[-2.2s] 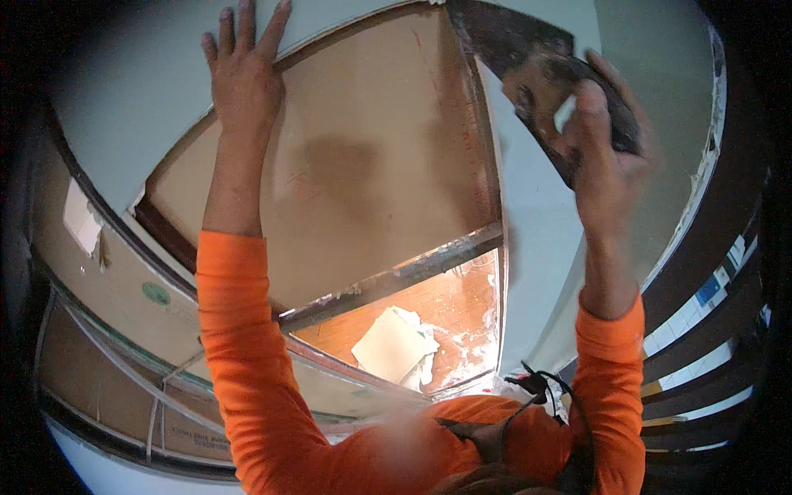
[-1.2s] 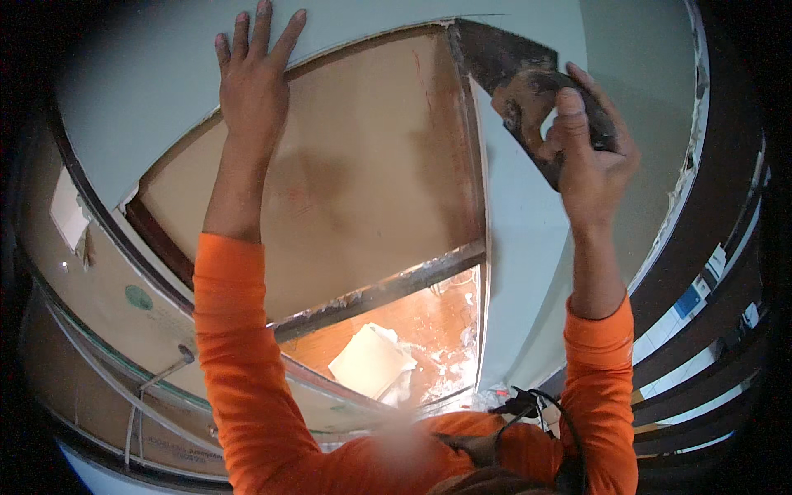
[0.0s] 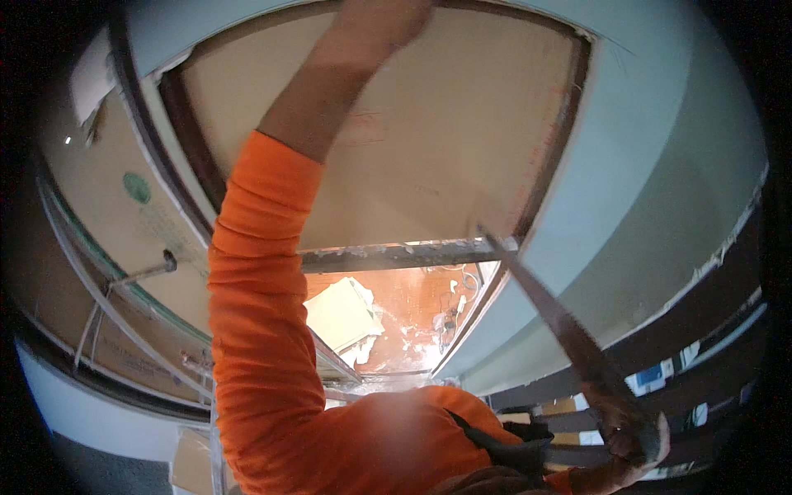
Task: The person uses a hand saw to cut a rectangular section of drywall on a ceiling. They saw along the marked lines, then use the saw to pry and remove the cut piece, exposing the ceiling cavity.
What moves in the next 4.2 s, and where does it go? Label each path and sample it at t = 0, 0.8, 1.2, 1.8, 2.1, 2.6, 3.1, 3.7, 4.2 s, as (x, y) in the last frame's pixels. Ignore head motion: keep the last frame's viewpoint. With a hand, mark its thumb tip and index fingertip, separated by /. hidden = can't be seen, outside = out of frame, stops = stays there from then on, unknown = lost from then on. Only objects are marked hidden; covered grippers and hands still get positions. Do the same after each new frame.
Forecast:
hand saw with wooden handle: (579, 346) (494, 273) (476, 303) (397, 248) (393, 243) (408, 225) (398, 232) (406, 220) (422, 217)
left hand: outside (108, 251)/(93, 233) (161, 338)/(180, 323) (181, 353)/(198, 340) (190, 355)/(202, 346) (179, 344)/(200, 338) (182, 357)/(205, 352) (187, 360)/(204, 358) (184, 365)/(199, 364)
right hand: (638, 435)/(667, 387) (645, 309)/(654, 269) (603, 314)/(593, 261) (539, 221)/(513, 205) (523, 209)/(501, 206) (530, 198)/(506, 197) (505, 207)/(497, 194) (508, 196)/(504, 172) (534, 209)/(526, 180)

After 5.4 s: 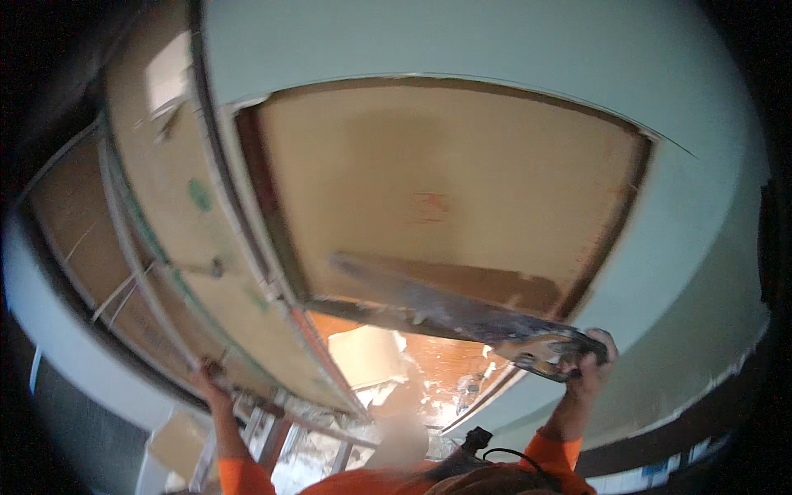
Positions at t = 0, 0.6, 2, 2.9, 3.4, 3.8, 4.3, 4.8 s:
hand saw with wooden handle: (476, 319) (488, 309) (513, 345) (510, 350) (502, 343) (489, 341) (483, 363) (516, 389)
small torn drywall scrap: (251, 101) (251, 101) (263, 95) (261, 97) (256, 103) (251, 106) (228, 112) (251, 101)
left hand: (197, 362)/(203, 356) (204, 225)/(199, 243) (271, 94)/(281, 84) (277, 93)/(284, 86) (277, 90)/(291, 92) (275, 101)/(271, 114) (262, 101)/(271, 107) (259, 98)/(253, 112)
right hand: (587, 360)/(588, 331) (612, 385)/(617, 363) (610, 424)/(620, 399) (606, 427)/(613, 406) (604, 420)/(616, 397) (594, 418)/(606, 391) (575, 434)/(593, 407) (576, 469)/(603, 443)

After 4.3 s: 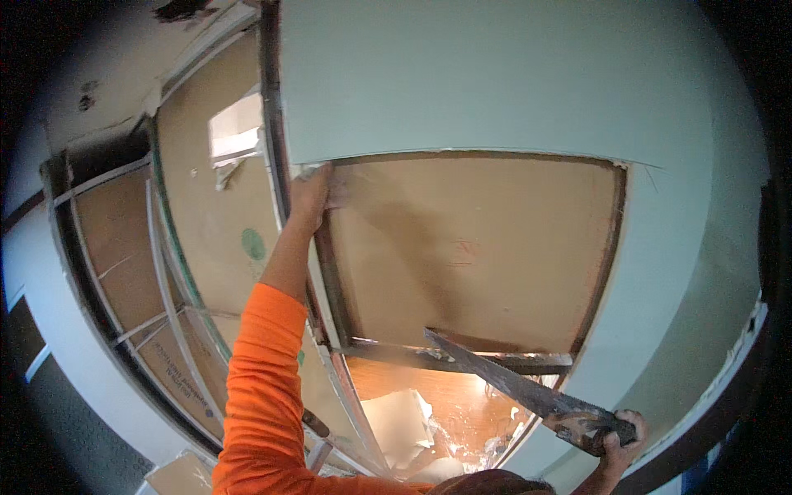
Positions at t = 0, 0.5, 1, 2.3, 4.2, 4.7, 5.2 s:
hand saw with wooden handle: (526, 390) (557, 411) (563, 406) (509, 215) (549, 157) (517, 152) (540, 150)
small torn drywall scrap: (309, 171) (327, 164) (349, 246) hidden hidden hidden hidden
left hand: (337, 165)/(344, 171) (334, 162)/(326, 174) (347, 251)/(342, 241) (453, 208)/(456, 199) (422, 148)/(384, 145) (404, 140)/(366, 145) (423, 140)/(391, 151)
right hand: (616, 441)/(630, 418) (620, 474)/(643, 450) (641, 465)/(661, 440) (635, 341)/(626, 249) unknown

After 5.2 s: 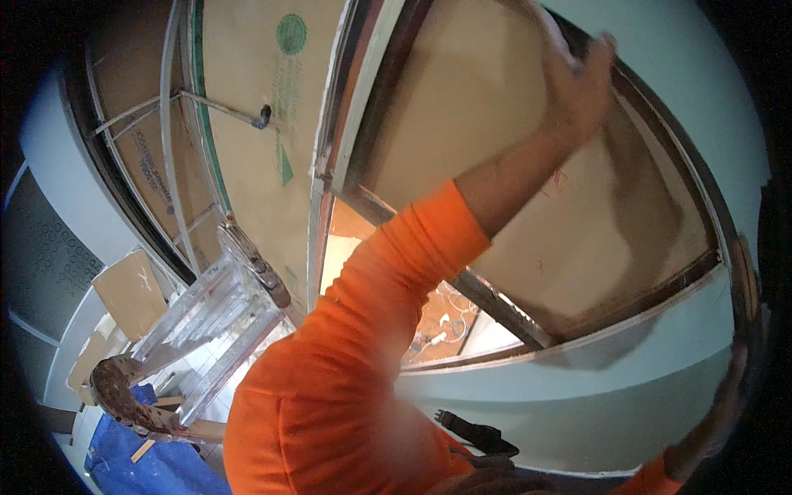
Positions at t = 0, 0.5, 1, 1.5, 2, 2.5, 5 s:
hand saw with wooden handle: (699, 167) (674, 157) (691, 187) (665, 126) (681, 177) (656, 124) (666, 132)
left hand: (604, 35)/(535, 9) (595, 29)/(522, 0) (610, 57)/(550, 15) (557, 6)/outside (594, 61)/(536, 15) (561, 4)/outside (555, 7)/outside

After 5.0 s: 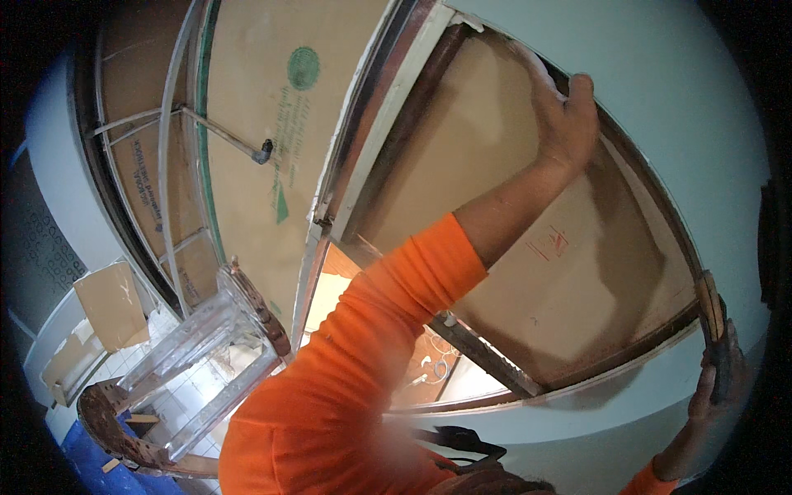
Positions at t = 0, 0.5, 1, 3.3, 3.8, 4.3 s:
hand saw with wooden handle: (668, 204) (693, 262) (669, 212) (684, 239) (678, 230) (698, 286)
left hand: (580, 77)/(518, 41) (638, 145)/(585, 101) (592, 93)/(532, 54) (615, 102)/(545, 68) (582, 85)/(533, 58) (656, 165)/(603, 112)

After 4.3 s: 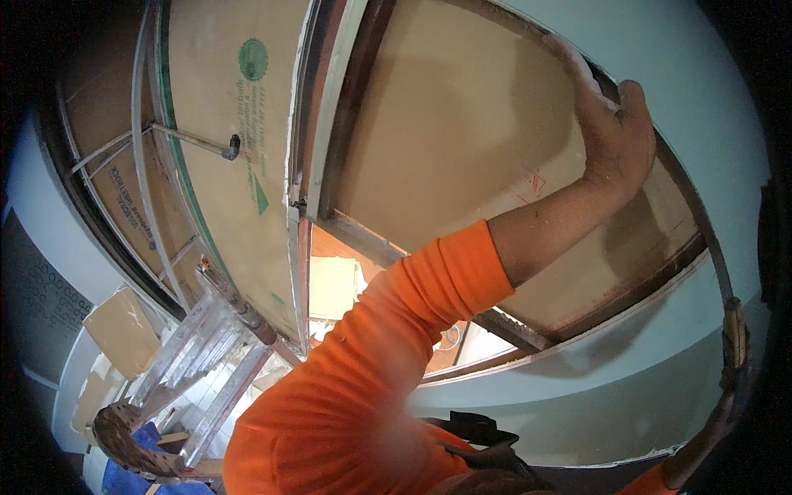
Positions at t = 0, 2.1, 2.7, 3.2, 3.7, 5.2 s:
hand saw with wooden handle: (699, 217) (719, 202) (691, 180) (682, 156) (698, 223) (705, 201)
left hand: (625, 82)/(556, 36) (612, 60)/(548, 39) (574, 33)/(506, 9) outside (613, 81)/(546, 44) (376, 64)/(319, 22)

